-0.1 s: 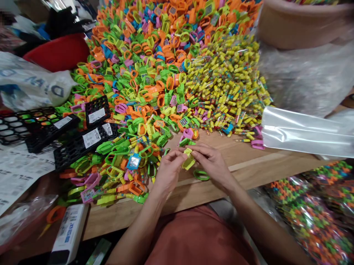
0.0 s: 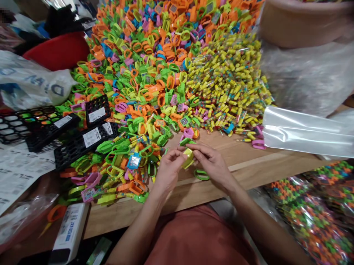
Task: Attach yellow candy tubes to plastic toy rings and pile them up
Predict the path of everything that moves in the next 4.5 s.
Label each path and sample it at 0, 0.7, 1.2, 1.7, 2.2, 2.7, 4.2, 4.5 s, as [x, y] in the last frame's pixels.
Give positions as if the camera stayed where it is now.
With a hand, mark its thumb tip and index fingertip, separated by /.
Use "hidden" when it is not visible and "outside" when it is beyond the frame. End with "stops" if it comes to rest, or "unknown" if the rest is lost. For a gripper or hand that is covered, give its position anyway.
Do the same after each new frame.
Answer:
yellow toy ring: [188, 158] [184, 152] [186, 152] [187, 154] [189, 153] [189, 155] [186, 147] [186, 147]
yellow candy tube: hidden hidden hidden hidden hidden hidden [213, 136] [198, 152]
left hand: [189, 155]/[184, 160] [184, 156]/[188, 155] [187, 158]/[190, 160] [188, 157]/[189, 162] [190, 157]/[191, 162] [191, 161]/[192, 165] [191, 152]/[191, 151] [192, 152]/[192, 151]
right hand: [193, 151]/[185, 147] [188, 161]/[185, 160] [192, 160]/[197, 162] [194, 168]/[188, 161] [194, 158]/[197, 161] [193, 163]/[192, 158] [210, 138]/[208, 136] [201, 154]/[204, 151]

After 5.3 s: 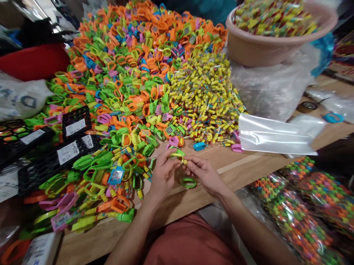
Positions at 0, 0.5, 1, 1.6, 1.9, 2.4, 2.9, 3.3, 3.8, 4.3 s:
green toy ring: [189, 183] [189, 183] [189, 183] [189, 183] [189, 183] [189, 183] [189, 183] [189, 183] [189, 183] [181, 169]
blue toy ring: [199, 146] [199, 146] [201, 145] [194, 145] [191, 145] [189, 147] [187, 152] [188, 157] [113, 153] [113, 153]
yellow candy tube: hidden hidden hidden hidden [202, 144] [194, 156] [193, 162] [190, 166] hidden hidden
left hand: [177, 164]/[182, 163] [177, 166]/[183, 165] [130, 150]/[123, 143] [197, 146]/[199, 147] [188, 150]/[186, 152] [190, 150]/[185, 151] [189, 155]/[185, 155] [189, 158]/[188, 161] [151, 165]/[150, 164] [183, 175]/[187, 174]
right hand: [187, 163]/[180, 159] [184, 167]/[181, 162] [202, 146]/[199, 148] [207, 143]/[204, 143] [204, 146]/[199, 141] [195, 155]/[190, 154] [196, 160]/[190, 157] [190, 162]/[187, 163] [181, 172]/[181, 171] [194, 169]/[190, 166]

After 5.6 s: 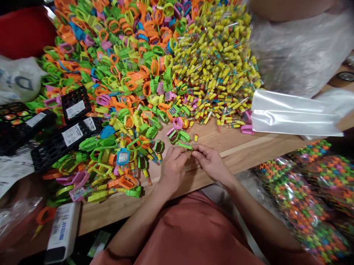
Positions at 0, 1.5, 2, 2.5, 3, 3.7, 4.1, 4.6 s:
green toy ring: [185, 146] [182, 138] [182, 140] [186, 141] hidden hidden hidden hidden
yellow candy tube: hidden hidden hidden hidden [221, 123] [199, 139] [196, 142] [196, 142]
left hand: [185, 155]/[193, 154] [183, 142]/[179, 142] [182, 145]/[180, 145] [187, 147]/[185, 148] unknown
right hand: [191, 153]/[187, 153] [191, 146]/[187, 146] [193, 150]/[188, 150] [191, 150]/[186, 152] [218, 125]/[216, 124] [200, 139]/[196, 138] [196, 144]/[192, 140] [193, 145]/[191, 144]

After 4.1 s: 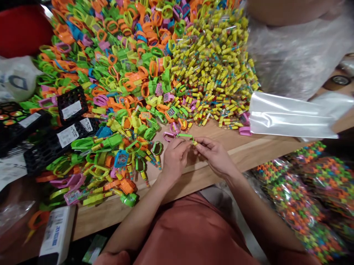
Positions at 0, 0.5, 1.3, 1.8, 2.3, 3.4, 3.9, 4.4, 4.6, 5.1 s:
pink toy ring: [169, 136] [169, 136] [171, 133] [179, 137] [178, 140] [126, 144] [154, 156] stops
pink toy ring: [175, 128] [175, 128] [175, 128] [175, 128] [175, 128] [175, 128] [178, 130] [185, 139] stops
yellow candy tube: hidden hidden hidden hidden [218, 141] [213, 157] [206, 147] [192, 145] stops
left hand: [188, 146]/[195, 143] [189, 148]/[196, 147] [171, 141]/[176, 140] [180, 146]/[185, 143] [181, 148]/[187, 144] [155, 134]/[159, 131] [180, 135]/[182, 136] [186, 145]/[192, 142] [186, 146]/[193, 142] [186, 147]/[192, 145]
right hand: [195, 146]/[190, 142] [191, 147]/[190, 146] [209, 127]/[204, 125] [188, 145]/[182, 141] [187, 149]/[180, 142] [218, 157]/[216, 157] [204, 149]/[204, 144] [191, 147]/[188, 142] stops

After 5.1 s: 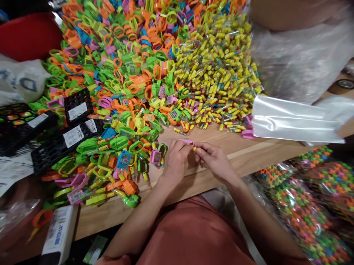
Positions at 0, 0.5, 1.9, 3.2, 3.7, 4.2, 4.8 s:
orange toy ring: hidden hidden hidden [191, 137] [187, 136] [184, 135] [180, 136]
yellow candy tube: hidden hidden hidden [199, 134] [195, 137] [195, 144] [190, 150]
left hand: [188, 149]/[194, 148] [179, 150]/[185, 149] [169, 103]/[167, 105] [191, 140]/[187, 140] [188, 140]/[185, 144] [184, 137]/[180, 143] [181, 136]/[174, 143]
right hand: [195, 149]/[189, 146] [185, 148]/[181, 148] [191, 132]/[186, 128] [192, 138]/[190, 131] [188, 140]/[187, 133] [193, 145]/[192, 143] [187, 152]/[186, 149]

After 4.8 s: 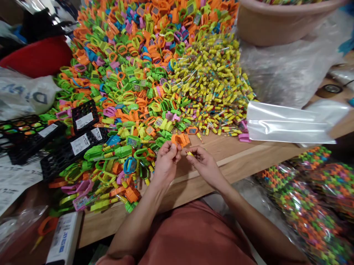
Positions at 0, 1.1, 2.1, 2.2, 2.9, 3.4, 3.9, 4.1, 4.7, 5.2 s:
orange toy ring: [180, 141] [182, 142] [100, 135] [107, 126] stops
green toy ring: [201, 151] [201, 151] [201, 151] [201, 151] [194, 147] [191, 152] [193, 156] [192, 155] hidden hidden
yellow candy tube: [199, 136] [199, 136] [201, 138] [201, 139] [205, 149] [202, 154] [202, 157] hidden hidden hidden
yellow candy tube: hidden hidden hidden hidden hidden hidden hidden hidden [208, 136] [197, 145]
left hand: [180, 141]/[175, 148] [184, 146]/[178, 149] [150, 139]/[146, 135] [185, 152]/[193, 148] [189, 145]/[189, 146] [187, 146]/[185, 147] [190, 147]/[187, 154] [187, 148]/[183, 157] [175, 140]/[183, 136] [186, 144]/[189, 144]
right hand: [187, 156]/[186, 153] [189, 157]/[186, 152] [202, 136]/[200, 136] [200, 137]/[199, 134] [202, 152]/[195, 146] [202, 157]/[193, 150] [201, 156]/[195, 159] [198, 154]/[192, 157] [213, 140]/[206, 139] [197, 147]/[193, 144]

